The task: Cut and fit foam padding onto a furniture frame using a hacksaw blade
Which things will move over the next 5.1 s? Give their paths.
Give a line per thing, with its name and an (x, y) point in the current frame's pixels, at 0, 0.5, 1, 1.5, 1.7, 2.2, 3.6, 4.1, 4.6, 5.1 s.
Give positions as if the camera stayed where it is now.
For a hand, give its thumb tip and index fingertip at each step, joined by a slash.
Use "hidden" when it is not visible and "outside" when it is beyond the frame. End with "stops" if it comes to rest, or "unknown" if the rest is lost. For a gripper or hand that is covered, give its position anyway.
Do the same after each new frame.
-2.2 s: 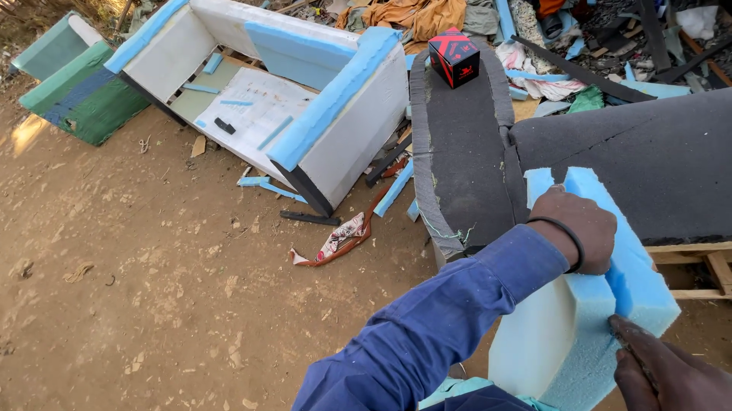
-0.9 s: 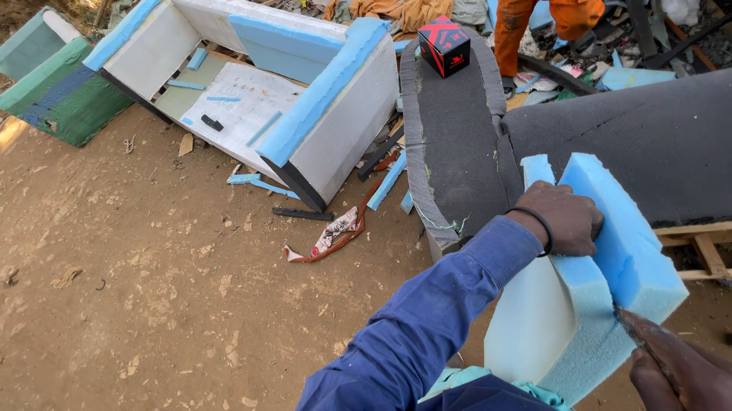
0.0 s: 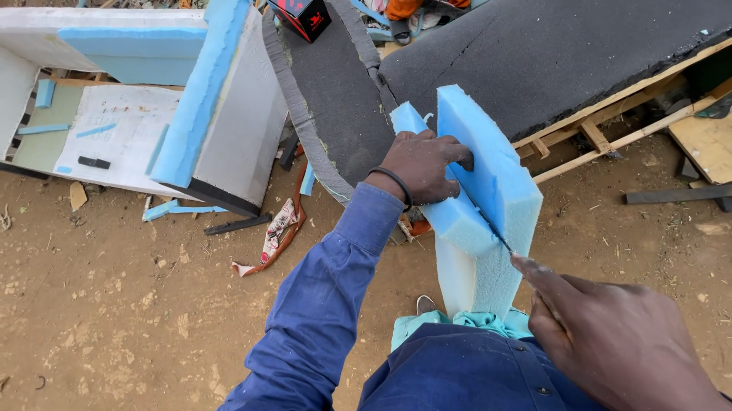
hacksaw blade with wrapped handle: (520, 265) (491, 220) (479, 209) (500, 236) (505, 241) (511, 251) (528, 265) (529, 259) (533, 264) (538, 270)
right hand: (540, 309)/(520, 257) (510, 265)/(498, 224) (499, 242)/(489, 215) (517, 265)/(500, 230) (517, 271)/(501, 232) (523, 288)/(511, 241) (533, 294)/(518, 243) (538, 285)/(519, 239) (547, 289)/(527, 246) (553, 300)/(533, 252)

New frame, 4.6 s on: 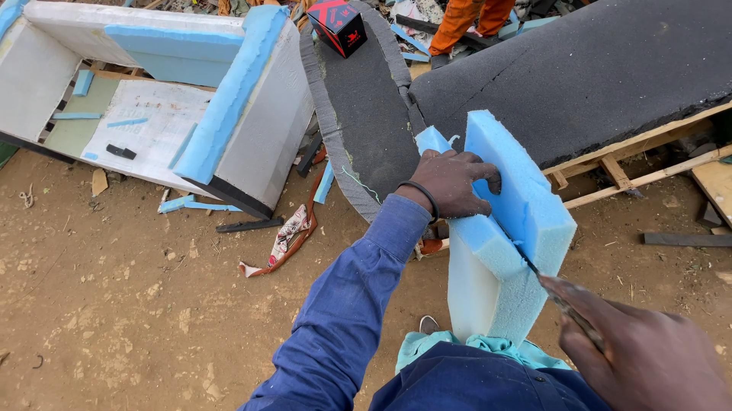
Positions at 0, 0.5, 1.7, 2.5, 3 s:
left hand: (489, 210)/(495, 192) (491, 210)/(498, 191) (492, 208)/(496, 189) (356, 160)/(335, 155) (459, 144)/(489, 113)
right hand: (567, 322)/(548, 276) (573, 333)/(554, 282) (530, 325)/(529, 272) (541, 315)/(535, 268) (534, 312)/(525, 264)

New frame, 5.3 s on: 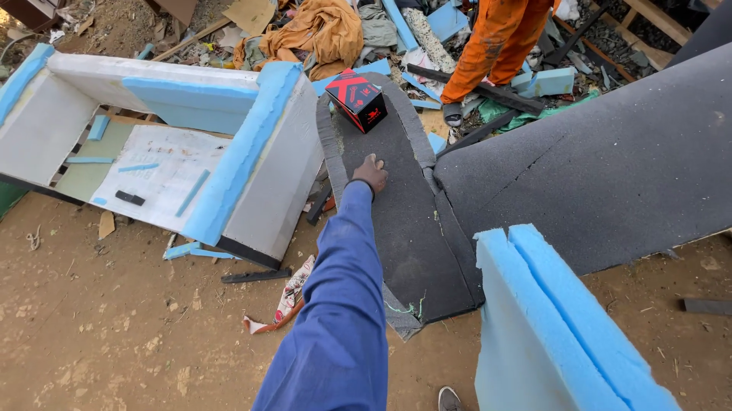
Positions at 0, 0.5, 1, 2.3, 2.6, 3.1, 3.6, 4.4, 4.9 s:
light blue foam block: (549, 325) (568, 351) outside (576, 195) stops
left hand: (386, 174)/(374, 157) outside/(526, 391) outside (376, 184)/(369, 167) (376, 185)/(367, 165) (366, 180)/(358, 159) stops

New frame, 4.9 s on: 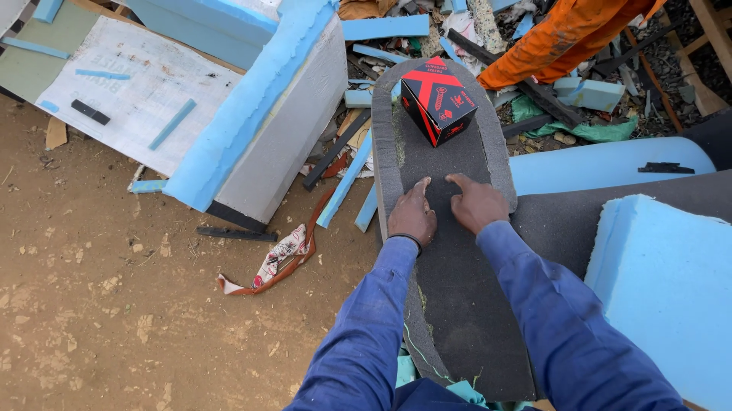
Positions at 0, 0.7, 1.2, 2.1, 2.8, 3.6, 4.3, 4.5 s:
left hand: (429, 213)/(427, 180) (428, 213)/(425, 178) (428, 213)/(426, 180) (463, 246)/(448, 218) (440, 218)/(430, 192) (441, 212)/(432, 192) (482, 354)/(473, 319) (477, 354)/(470, 319)
right hand: (457, 199)/(453, 179) (450, 204)/(451, 177) (483, 238)/(474, 209) (483, 164)/(495, 158) (483, 220)/(462, 209) (519, 387)/(500, 341) (527, 273)/(492, 245) (482, 226)/(469, 205)

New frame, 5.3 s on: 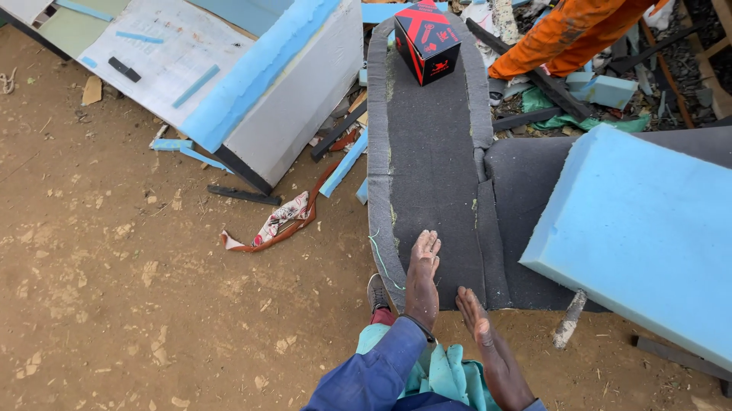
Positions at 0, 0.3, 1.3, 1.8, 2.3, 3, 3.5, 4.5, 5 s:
left hand: (426, 256)/(428, 231) (427, 255)/(428, 231) (421, 238)/(423, 223) (433, 175)/(430, 157) (437, 194)/(432, 163) (424, 189)/(421, 157) (386, 164)/(378, 153) (396, 139)/(368, 123) (383, 133)/(359, 114)
right hand: (480, 321)/(468, 291) (481, 328)/(468, 305) (423, 157)/(435, 155) (439, 158)/(437, 156) (438, 186)/(441, 178) (434, 192)/(449, 179) (458, 161)/(466, 144) (467, 144)/(476, 132) (493, 130)/(509, 123)

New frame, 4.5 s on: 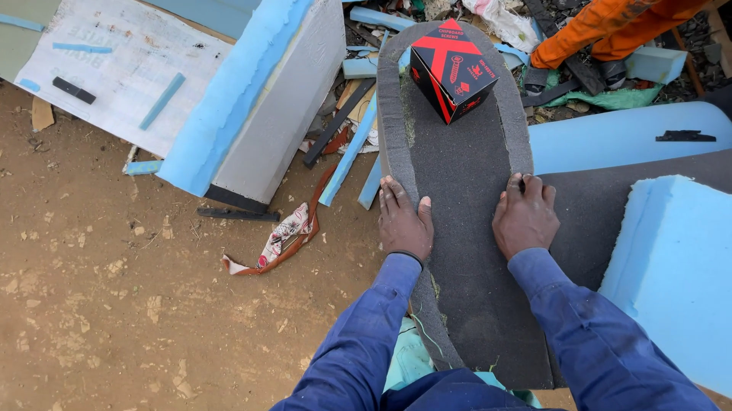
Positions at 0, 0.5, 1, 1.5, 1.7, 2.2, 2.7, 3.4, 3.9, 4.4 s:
left hand: (426, 199)/(389, 179) (413, 199)/(379, 172) (430, 185)/(396, 156) (438, 188)/(399, 156) (440, 188)/(400, 157) (444, 190)/(428, 155) (387, 175)/(363, 156) (398, 177)/(380, 156) (460, 195)/(448, 161) (460, 222)/(461, 197)
right hand: (508, 195)/(515, 178) (534, 173)/(550, 161) (500, 181)/(522, 158) (475, 194)/(519, 158) (472, 192)/(517, 155) (451, 205)/(457, 166) (552, 147)/(554, 136) (506, 145)/(521, 130) (469, 204)/(469, 169) (486, 222)/(473, 209)

